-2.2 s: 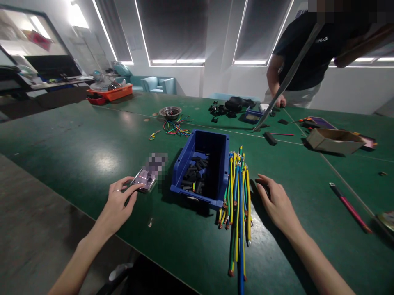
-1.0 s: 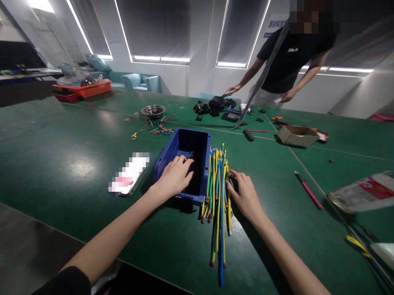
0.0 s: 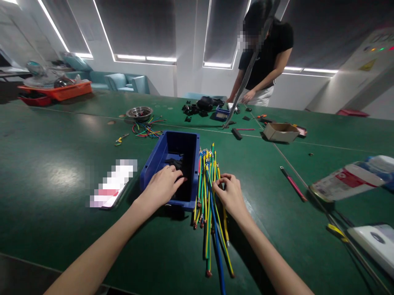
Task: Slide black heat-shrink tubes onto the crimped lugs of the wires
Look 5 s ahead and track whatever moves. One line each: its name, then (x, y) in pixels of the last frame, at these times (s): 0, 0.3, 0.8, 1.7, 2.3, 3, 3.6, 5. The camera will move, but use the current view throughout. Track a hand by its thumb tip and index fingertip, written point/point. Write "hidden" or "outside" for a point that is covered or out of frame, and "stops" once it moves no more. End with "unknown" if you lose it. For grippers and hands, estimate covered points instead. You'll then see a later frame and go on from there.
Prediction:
yellow-green wire with ring lug: (221, 195) (222, 189) (247, 168) (229, 187) (223, 188) (220, 188) (230, 192) (219, 195)
bundle of coloured wires: (209, 195) (209, 195) (209, 195) (209, 195) (209, 195) (209, 195) (201, 195) (200, 188)
left hand: (184, 181)/(183, 174) (184, 181)/(183, 174) (182, 180)/(180, 173) (185, 186)/(185, 179) (176, 194)/(175, 196) (190, 263)/(180, 246) (213, 291)/(191, 256) (214, 251)/(207, 241)

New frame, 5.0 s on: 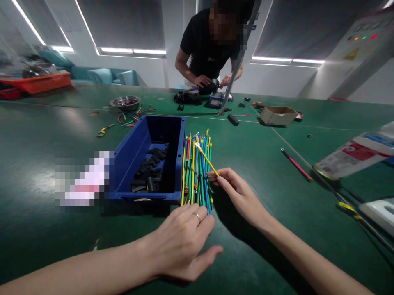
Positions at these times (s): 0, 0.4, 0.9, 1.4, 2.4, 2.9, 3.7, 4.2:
yellow-green wire with ring lug: (220, 179) (241, 176) (236, 183) (236, 200) (239, 204) (237, 203) (237, 207) (240, 197)
black heat-shrink tube: hidden (193, 223) (182, 191) (181, 193) (186, 197) (189, 203) (192, 208) (199, 191)
left hand: (218, 244)/(209, 234) (189, 225)/(200, 223) (183, 196)/(189, 182) (185, 196)/(188, 182) (190, 201)/(192, 189) (192, 205)/(195, 194) (192, 212)/(197, 202) (193, 203)/(190, 179)
right hand: (219, 178)/(212, 177) (235, 183)/(231, 175) (237, 191)/(225, 179) (238, 197)/(223, 186) (236, 203)/(225, 197) (235, 202)/(226, 201) (230, 206)/(224, 205) (236, 198)/(231, 196)

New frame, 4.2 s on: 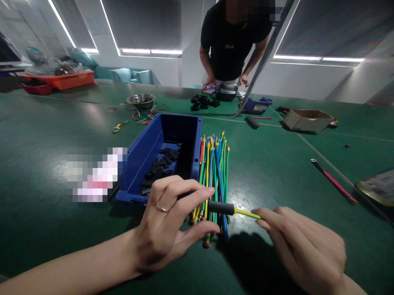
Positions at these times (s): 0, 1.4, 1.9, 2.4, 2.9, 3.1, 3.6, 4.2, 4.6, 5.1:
black heat-shrink tube: (221, 208) (222, 210) (225, 215) (225, 215) (229, 212) (227, 214) stops
left hand: (212, 221)/(210, 192) (207, 208)/(213, 200) (209, 216)/(215, 207) (207, 216)/(213, 207) (207, 218)/(213, 208) (206, 218)/(214, 211) (208, 219)/(214, 211) (206, 220)/(215, 215) (202, 213)/(216, 213) (210, 223)/(213, 209)
right hand: (264, 219)/(257, 215) (259, 220)/(251, 215) (255, 221)/(247, 216) (259, 221)/(246, 214) (259, 217)/(247, 207) (261, 217)/(249, 208) (263, 217)/(246, 213) stops

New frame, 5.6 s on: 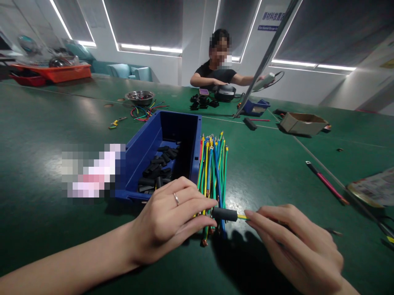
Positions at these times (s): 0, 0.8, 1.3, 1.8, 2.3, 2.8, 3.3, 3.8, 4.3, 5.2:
yellow-green wire with ring lug: (268, 221) (270, 227) (270, 222) (264, 218) (263, 219) (265, 218) (264, 214) (263, 214) (265, 218) (262, 214)
black heat-shrink tube: (225, 215) (223, 217) (223, 215) (218, 214) (220, 211) (221, 209) (221, 208) (220, 207) (223, 211) (219, 208)
left hand: (211, 222)/(218, 207) (210, 221)/(216, 211) (210, 223)/(212, 209) (208, 221)/(213, 211) (208, 217)/(215, 206) (206, 215)/(214, 203) (206, 215)/(211, 203) (203, 213)/(211, 202) (205, 214)/(210, 204) (206, 215)/(212, 203)
right hand: (260, 219)/(247, 214) (259, 224)/(249, 219) (264, 220)/(250, 211) (256, 220)/(246, 213) (258, 219)/(251, 215) (267, 218)/(259, 212) (265, 214)/(256, 210) (262, 215)/(254, 209) (266, 218)/(261, 218) (263, 214)/(257, 213)

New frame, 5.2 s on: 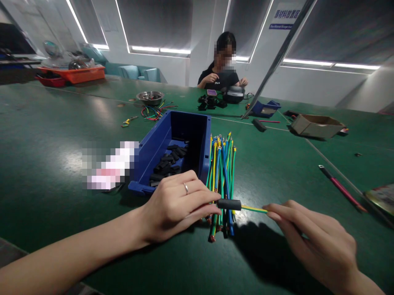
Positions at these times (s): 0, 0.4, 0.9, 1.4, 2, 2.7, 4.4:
yellow-green wire with ring lug: (272, 213) (274, 213) (275, 212) (276, 212) (279, 189) (264, 206) (329, 205)
black heat-shrink tube: (229, 204) (231, 203) (232, 203) (232, 202) (260, 159) (252, 170) (296, 170)
left hand: (217, 210)/(222, 199) (216, 206)/(224, 197) (214, 207)/(224, 197) (217, 210)/(220, 193) (191, 175)/(191, 169) (194, 178)/(189, 184) (194, 177)/(188, 185)
right hand: (273, 213)/(267, 212) (275, 214)/(268, 212) (275, 214)/(268, 211) (276, 214)/(268, 210) (276, 197)/(268, 183) (258, 195)/(252, 183) (315, 194)/(325, 193)

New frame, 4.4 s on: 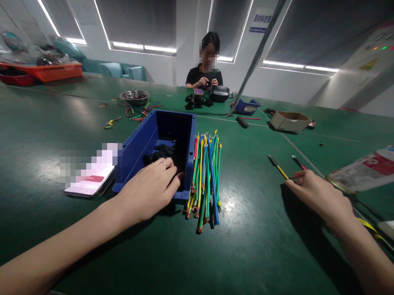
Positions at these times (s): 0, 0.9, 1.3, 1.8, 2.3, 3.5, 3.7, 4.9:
yellow-green wire with ring lug: (299, 189) (317, 189) (325, 193) (319, 190) stops
black heat-shrink tube: (273, 161) (287, 160) (294, 161) stops
blue wire with crimped lug: hidden hidden hidden hidden hidden (239, 174) (224, 169) (250, 193)
left hand: (180, 174)/(175, 183) (179, 176)/(174, 188) (176, 179)/(177, 180) (181, 171)/(178, 174) (178, 174)/(170, 190) (176, 171)/(170, 186) (177, 170)/(173, 184) (197, 195)/(202, 179)
right hand: (288, 181)/(296, 179) (303, 180)/(310, 175) (303, 178)/(309, 173) (225, 177)/(225, 169) (206, 194)/(202, 159) (238, 174)/(238, 166) (221, 169)/(220, 166) (241, 195)/(236, 190)

